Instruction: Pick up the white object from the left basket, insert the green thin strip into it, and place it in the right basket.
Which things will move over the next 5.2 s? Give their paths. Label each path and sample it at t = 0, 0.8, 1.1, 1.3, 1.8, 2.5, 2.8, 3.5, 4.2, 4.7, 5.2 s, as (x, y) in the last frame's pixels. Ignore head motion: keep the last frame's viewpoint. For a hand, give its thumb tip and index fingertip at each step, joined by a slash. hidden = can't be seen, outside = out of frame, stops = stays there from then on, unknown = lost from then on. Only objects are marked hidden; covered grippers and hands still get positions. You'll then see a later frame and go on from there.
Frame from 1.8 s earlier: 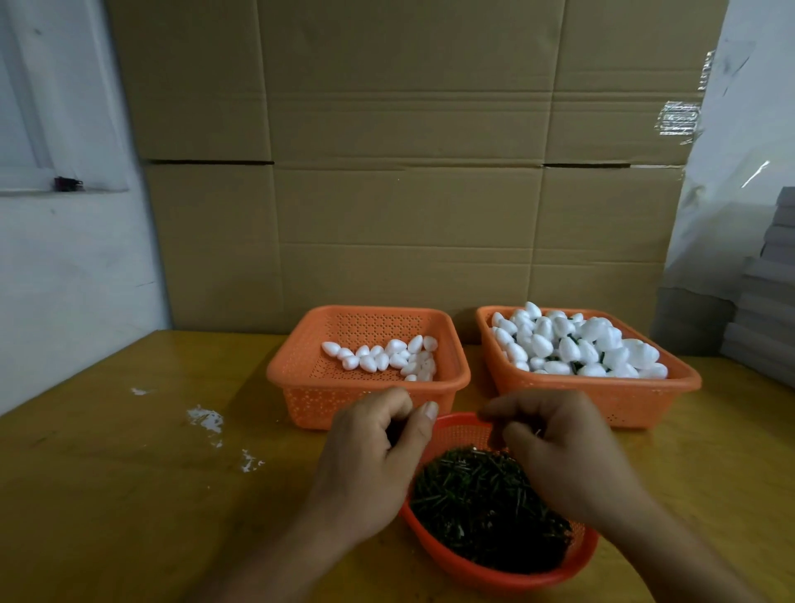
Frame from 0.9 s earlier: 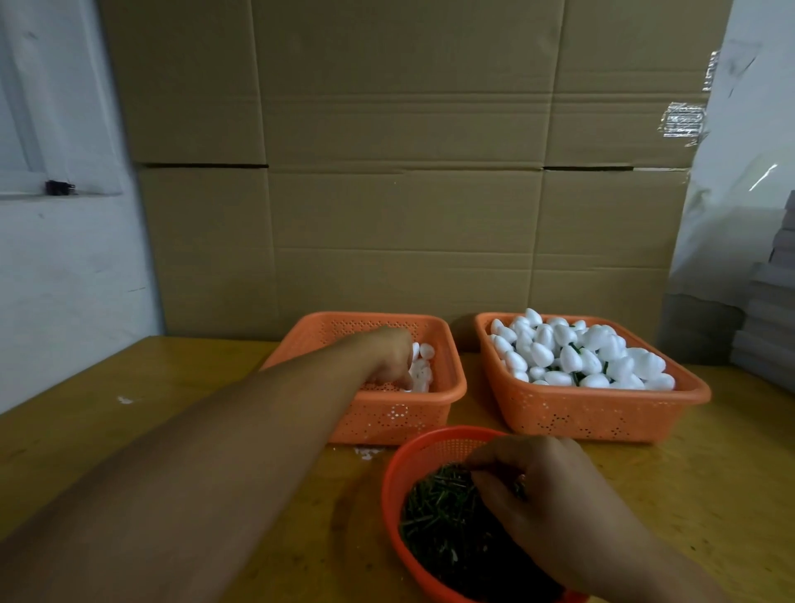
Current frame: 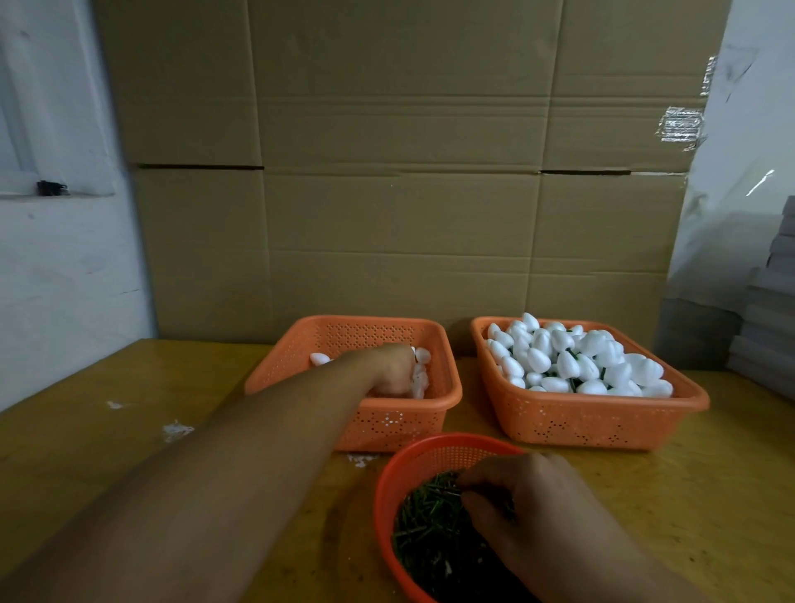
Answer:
white foam bud: hidden (411, 379) (416, 427) (432, 442) (420, 429) (404, 436) (401, 435) (406, 447) (406, 453) (409, 455) (412, 428)
green thin stem: hidden hidden hidden hidden hidden (443, 445) (436, 450) (427, 438) (426, 452) hidden hidden
left hand: (406, 393)/(407, 389) (415, 383)/(436, 357) (431, 431)/(454, 408) (450, 476)/(464, 426) (425, 424)/(442, 397) (399, 409)/(432, 419) (399, 401)/(426, 425) (408, 406)/(429, 452) (411, 416)/(420, 452) (436, 439)/(427, 441) (424, 434)/(437, 430)
right hand: (465, 499)/(452, 477) (458, 502)/(446, 486) (454, 534)/(450, 522) (437, 564)/(439, 517) (444, 534)/(454, 530) (450, 449)/(452, 445) (458, 449)/(456, 454) (449, 455)/(443, 442) (432, 459)/(433, 460) (425, 479)/(419, 476) (434, 476)/(421, 464)

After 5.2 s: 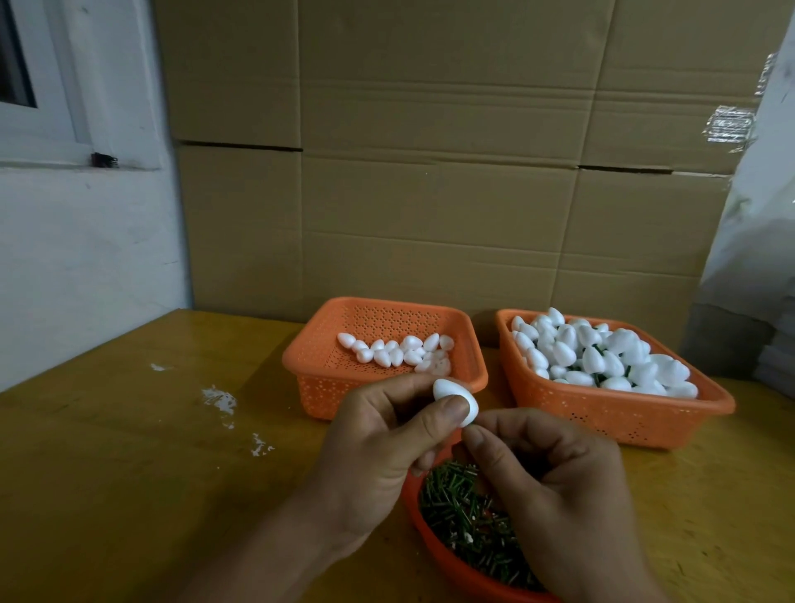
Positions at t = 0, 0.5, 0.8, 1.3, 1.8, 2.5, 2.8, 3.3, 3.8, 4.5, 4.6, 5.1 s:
white foam bud: (456, 400) (449, 397) (462, 387) (606, 307) (606, 325) (605, 354) (604, 369) stops
left hand: (465, 407)/(473, 406) (470, 406)/(473, 430) (446, 389)/(478, 379) (475, 432)/(484, 422) (493, 454)/(493, 437) (488, 451)/(454, 483) (457, 422)/(434, 456) (433, 340)/(441, 337) (429, 402)/(427, 386) (436, 386)/(439, 384) (442, 371)/(443, 368) (449, 379)/(467, 358)
right hand: (471, 446)/(460, 435) (460, 437)/(452, 441) (475, 424)/(462, 428) (614, 319)/(608, 334) (609, 336)/(619, 350) (608, 347)/(585, 327) (546, 427)/(520, 411) (486, 498)/(466, 449) (497, 490)/(476, 444) (496, 497)/(477, 456) (496, 497)/(478, 456) (488, 505)/(474, 481)

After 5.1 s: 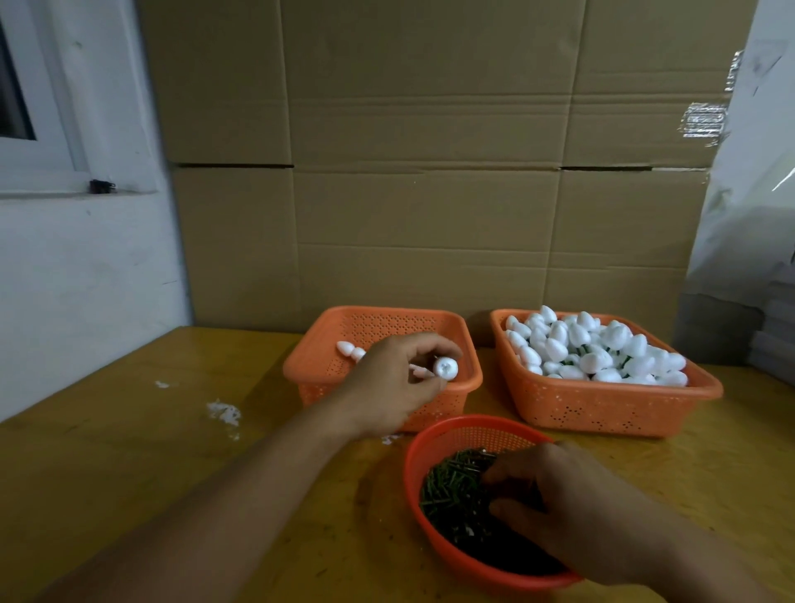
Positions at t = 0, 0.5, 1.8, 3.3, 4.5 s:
white foam bud: (445, 368) (482, 416) (447, 405) (460, 420) (455, 404)
green thin stem: hidden hidden (477, 445) (471, 425) hidden
left hand: (444, 379)/(460, 358) (494, 443)/(509, 403) (444, 385)/(463, 401) (463, 403)/(471, 416) (470, 404)/(475, 427)
right hand: (485, 497)/(472, 476) (492, 546)/(488, 501) (481, 450)/(494, 438) (472, 436)/(472, 437) (470, 432)/(466, 438)

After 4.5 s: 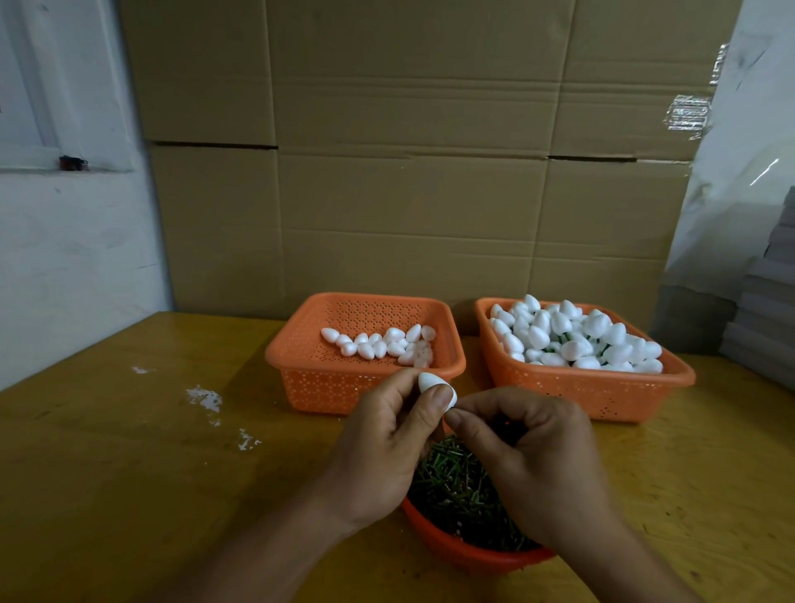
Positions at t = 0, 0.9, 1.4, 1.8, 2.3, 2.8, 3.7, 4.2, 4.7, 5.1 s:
white foam bud: (436, 388) (538, 309) (556, 297) (554, 302) hidden hidden hidden hidden hidden hidden
left hand: (450, 388)/(456, 411) (448, 398)/(463, 415) (469, 407)/(471, 423) (467, 414)/(476, 421) (466, 413)/(463, 439) (396, 358)/(393, 366) (401, 391)/(404, 366) unknown
right hand: (450, 416)/(446, 422) (545, 329)/(541, 327) (571, 314)/(560, 321) (569, 309)/(560, 316) (562, 310)/(552, 302) (491, 403)/(484, 414) (494, 412)/(488, 411) (491, 414)/(487, 414) stops

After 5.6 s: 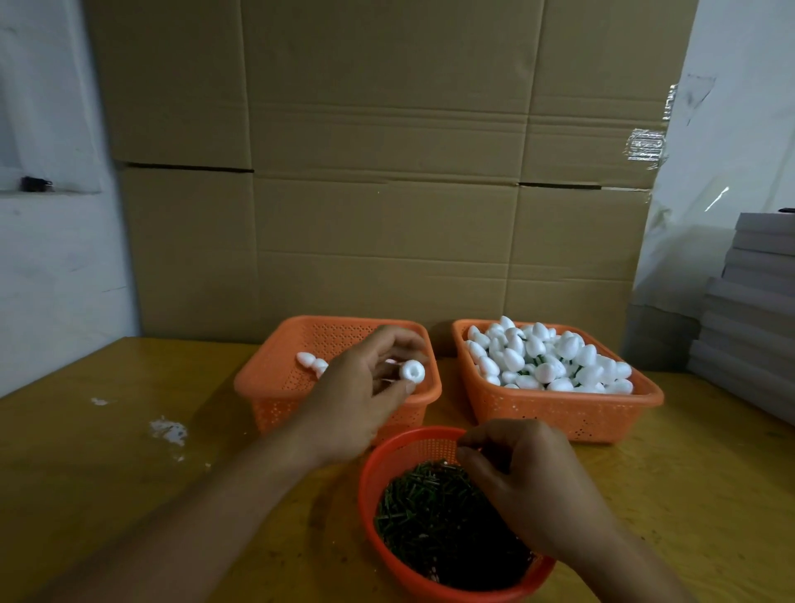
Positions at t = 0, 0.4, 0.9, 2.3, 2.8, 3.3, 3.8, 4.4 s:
white foam bud: (411, 372) (421, 437) (424, 442) (388, 424) (387, 427) (394, 433) (395, 433) (400, 440)
left hand: (418, 378)/(429, 351) (420, 448)/(449, 424) (445, 450)/(440, 432) (394, 389)/(403, 425) (397, 391)/(402, 428) (404, 397)/(410, 434) (407, 399)/(412, 436) (417, 415)/(417, 428)
right hand: (456, 450)/(452, 445) (452, 474)/(440, 465) (412, 552)/(432, 514) (437, 444)/(445, 440) (429, 448)/(429, 432) (421, 449)/(425, 450) (417, 452)/(425, 460) (412, 460)/(412, 464)

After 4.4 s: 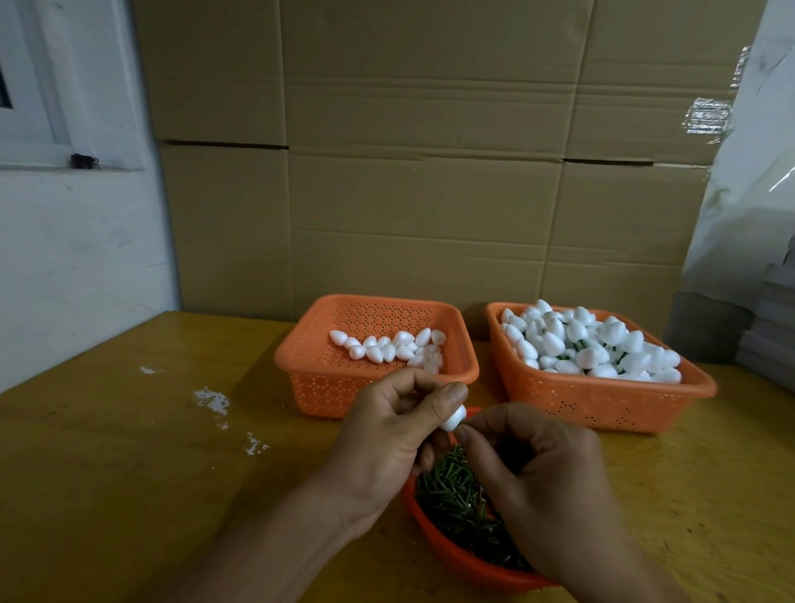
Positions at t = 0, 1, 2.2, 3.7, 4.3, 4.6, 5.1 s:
white foam bud: (452, 416) (460, 394) hidden (593, 352) stops
left hand: (466, 394)/(464, 407) (475, 399)/(481, 406) (484, 421)/(491, 397) (403, 328)/(413, 324) (416, 361)/(431, 348) (418, 362)/(429, 356) (437, 354)/(448, 360)
right hand: (457, 438)/(459, 443) (459, 428)/(461, 439) (610, 347)/(612, 362) (486, 463)/(463, 432) (487, 454)/(464, 432) (487, 456)/(469, 436) (487, 461)/(464, 436)

